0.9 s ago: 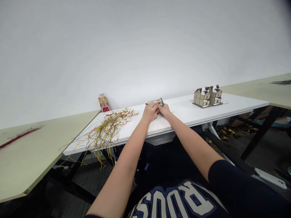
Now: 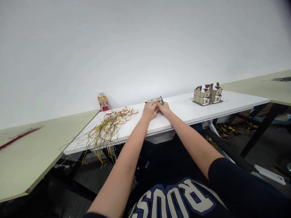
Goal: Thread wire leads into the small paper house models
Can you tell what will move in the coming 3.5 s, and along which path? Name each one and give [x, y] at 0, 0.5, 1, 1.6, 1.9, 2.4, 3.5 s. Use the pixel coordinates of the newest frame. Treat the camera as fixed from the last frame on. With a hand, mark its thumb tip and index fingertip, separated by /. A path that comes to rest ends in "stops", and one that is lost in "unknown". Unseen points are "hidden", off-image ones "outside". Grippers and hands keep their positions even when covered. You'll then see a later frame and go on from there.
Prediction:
left hand: [156, 108]/[157, 108] [156, 108]/[157, 108] [156, 108]/[157, 108] [156, 108]/[157, 107] [156, 109]/[157, 107] [156, 108]/[156, 108] [157, 109]/[153, 101]

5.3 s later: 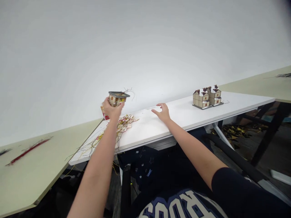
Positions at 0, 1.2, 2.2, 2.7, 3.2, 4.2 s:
small paper house model with yellow and red front: [117, 100] [48, 149] stops
wire lead with small red, white and yellow piece: hidden hidden hidden [151, 97] [155, 109] [179, 112]
left hand: [124, 102]/[111, 97] [95, 124]/[95, 121] unknown
right hand: [152, 110]/[157, 106] [151, 111]/[155, 110] [151, 111]/[155, 111] [158, 106]/[158, 103] [154, 109]/[153, 108] [160, 113]/[154, 109]

